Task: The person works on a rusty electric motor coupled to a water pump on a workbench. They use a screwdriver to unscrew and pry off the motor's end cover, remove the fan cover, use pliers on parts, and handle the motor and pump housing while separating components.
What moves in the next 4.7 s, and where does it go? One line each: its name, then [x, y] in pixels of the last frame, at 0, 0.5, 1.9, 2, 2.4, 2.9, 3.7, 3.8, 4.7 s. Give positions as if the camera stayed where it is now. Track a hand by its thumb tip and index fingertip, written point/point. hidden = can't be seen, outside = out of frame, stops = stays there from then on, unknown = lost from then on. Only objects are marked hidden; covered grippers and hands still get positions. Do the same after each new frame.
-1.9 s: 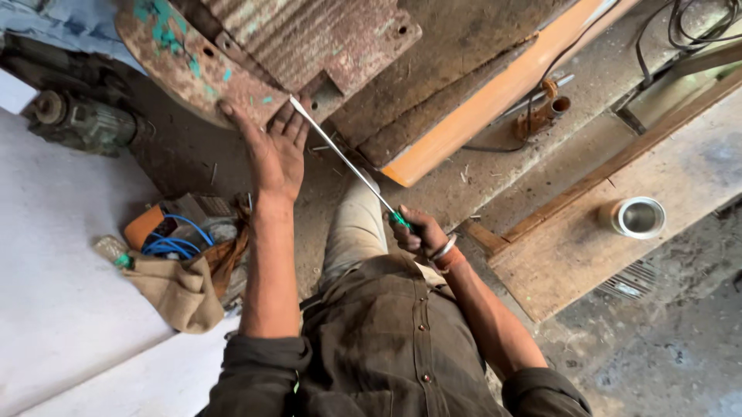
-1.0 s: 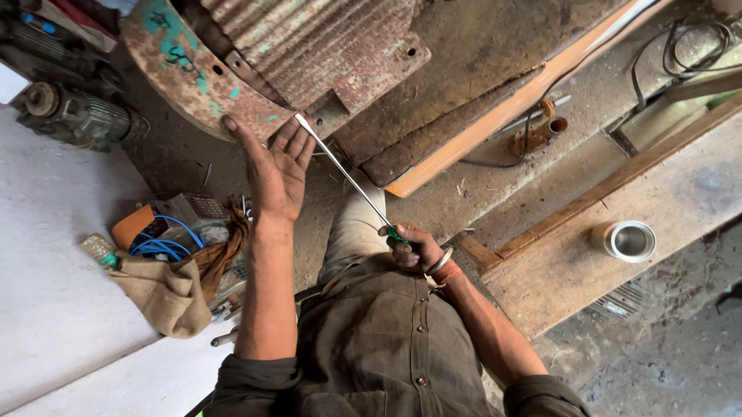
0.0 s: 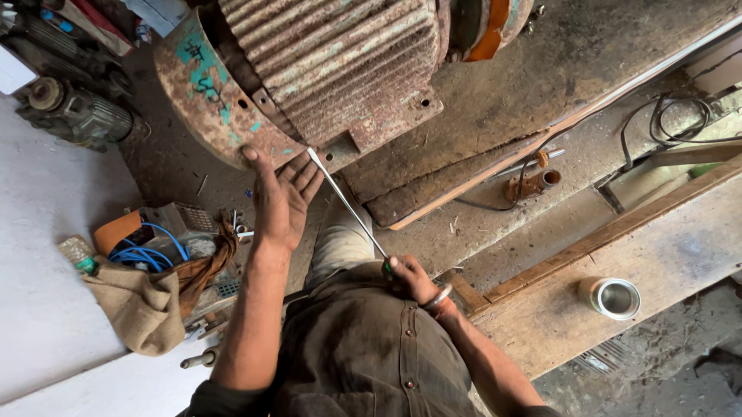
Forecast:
rusty teal fan cover: [215, 104] [219, 109] [223, 135] [223, 135] [233, 149] [205, 119] [209, 105] [210, 103] [206, 109]
left hand: [250, 160]/[260, 151] [246, 166]/[268, 151] [292, 47]/outside [287, 47]/outside [190, 57]/[173, 38] [282, 170]/[292, 158] [252, 154]/[267, 128] [251, 155]/[267, 125] [247, 147]/[256, 121]
right hand: [387, 254]/[387, 276] [378, 258]/[371, 283] [375, 262]/[386, 282] [377, 262]/[387, 279] [384, 269]/[376, 282] [384, 253]/[365, 272] [368, 257]/[356, 269] [363, 259]/[357, 264] [363, 265]/[362, 256]

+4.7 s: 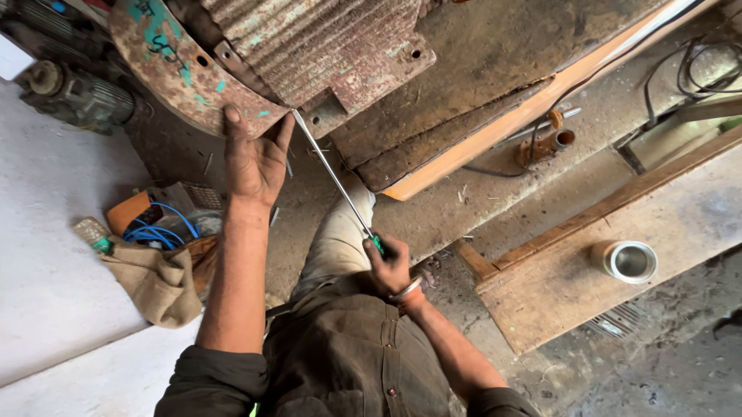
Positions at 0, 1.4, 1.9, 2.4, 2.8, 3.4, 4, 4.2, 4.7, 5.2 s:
green-handled screwdriver: [342, 189] [351, 192] [397, 225] [635, 50] [604, 7] outside stops
rusty teal fan cover: [183, 75] [183, 72] [191, 70] [249, 110] [287, 122] [234, 87] [233, 82] [241, 88] [224, 74] [226, 77]
left hand: [231, 115]/[240, 88] [242, 115]/[243, 91] [308, 117]/[268, 85] [332, 150]/[296, 132] [344, 164]/[328, 152] [339, 153]/[313, 131] [309, 138]/[282, 125] [329, 155]/[316, 138] [339, 151]/[321, 121] [343, 153]/[328, 127]
right hand: [363, 235]/[362, 226] [379, 245]/[388, 233] [435, 279]/[437, 274] [594, 164]/[613, 154] [575, 95]/[603, 80] [218, 148]/[138, 47] [217, 144]/[162, 59] [220, 145]/[162, 60] [222, 148]/[166, 64] [215, 143]/[164, 61]

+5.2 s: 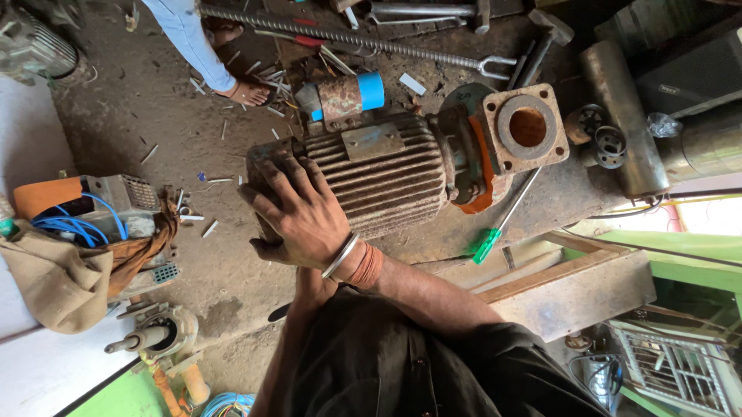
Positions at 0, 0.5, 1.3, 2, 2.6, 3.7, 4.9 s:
rusty teal fan cover: [274, 192] [274, 193] [276, 193] [277, 197] [279, 196] [270, 199] [558, 264]
left hand: [336, 256]/[327, 230] [344, 258]/[329, 232] [345, 255]/[330, 235] [321, 250]/[325, 228] [308, 251]/[319, 249] [291, 187]/[284, 161] [411, 355]/[417, 333]
right hand: [255, 246]/[241, 186] [256, 248]/[242, 185] [256, 247]/[243, 185] [257, 247]/[242, 185] [256, 245]/[243, 186] [250, 231]/[239, 192] [516, 303]/[548, 276]

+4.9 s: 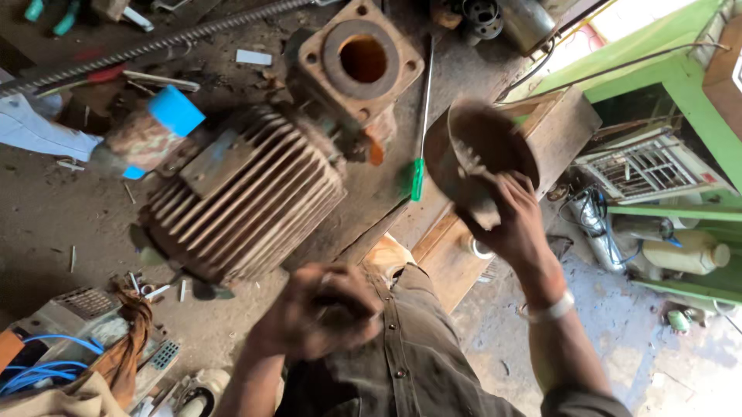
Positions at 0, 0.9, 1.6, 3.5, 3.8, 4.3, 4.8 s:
green-handled screwdriver: [424, 122] [422, 115] [426, 110] [415, 139] stops
rusty teal fan cover: [481, 156] [480, 88] [475, 94] stops
rusty electric motor with pump: [255, 185] [255, 185] [255, 185] [300, 137] [306, 140] stops
grey motor fan: [174, 269] [174, 269] [174, 269] [351, 231] [342, 234] [353, 229] [356, 228]
left hand: [375, 331]/[368, 310] [421, 162]/[415, 158] [423, 163]/[412, 148] [302, 249]/[275, 242] [308, 249]/[303, 243] [321, 252]/[320, 242] [265, 278]/[270, 265]
right hand: [461, 214]/[475, 175] [432, 79]/[430, 71] [423, 195]/[426, 184] [391, 22]/[388, 14] [429, 118]/[431, 120] [378, 224]/[372, 231] [400, 211]/[396, 213]

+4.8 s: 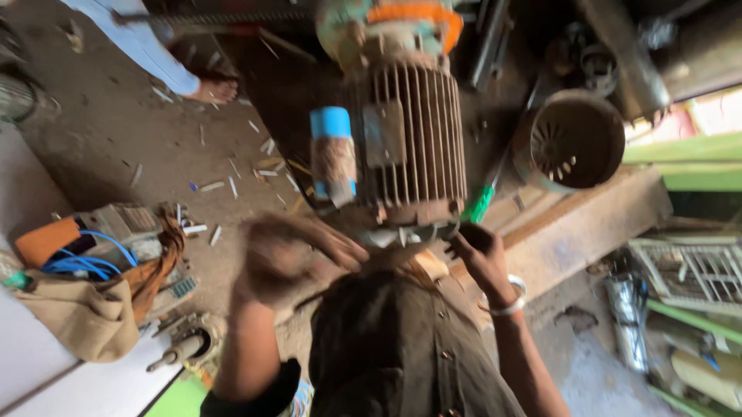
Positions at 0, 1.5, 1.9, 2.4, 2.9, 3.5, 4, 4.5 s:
yellow-handled pliers: hidden [129, 146] [356, 287] [441, 291] [414, 306] [420, 295] [414, 297] [411, 297]
left hand: [339, 253]/[345, 242] [153, 119]/[140, 99] [358, 321]/[345, 276] [366, 262]/[373, 255] [362, 229]/[374, 226] [397, 233]/[390, 219] [375, 229]/[377, 222] [378, 226]/[381, 224]
right hand: [453, 233]/[448, 234] [473, 301]/[475, 288] [359, 343]/[340, 295] [411, 331]/[409, 302] [432, 373]/[404, 345] [445, 348]/[420, 326] [427, 348]/[398, 308] [428, 353]/[417, 336]

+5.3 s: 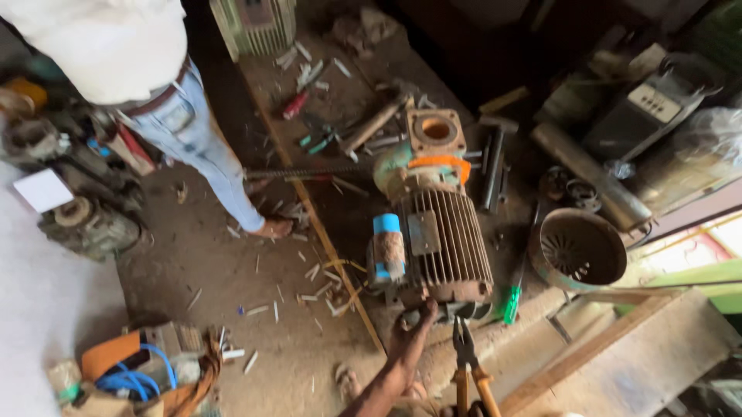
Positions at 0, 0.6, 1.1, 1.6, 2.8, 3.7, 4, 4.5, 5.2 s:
yellow-handled pliers: [470, 373] [487, 405] [474, 397] [471, 388] outside [533, 383] [523, 357] [501, 341] [489, 308]
grey motor fan: [446, 313] [448, 320] [453, 323] [454, 325] [453, 329] [449, 323] [449, 323] [449, 323] hidden
left hand: [432, 308]/[422, 304] [419, 321]/[419, 316] [422, 322]/[427, 325] [420, 323]/[426, 321] [414, 348]/[404, 338] [428, 355]/[417, 351] [490, 358]/[476, 331] [480, 362]/[477, 347] [486, 349]/[474, 304]
right hand: outside/[458, 380] outside/[501, 395] outside/[480, 377] outside/[473, 376] outside [635, 412]/[543, 392] [587, 329]/[520, 361] [541, 325]/[546, 305] [496, 322]/[513, 308]

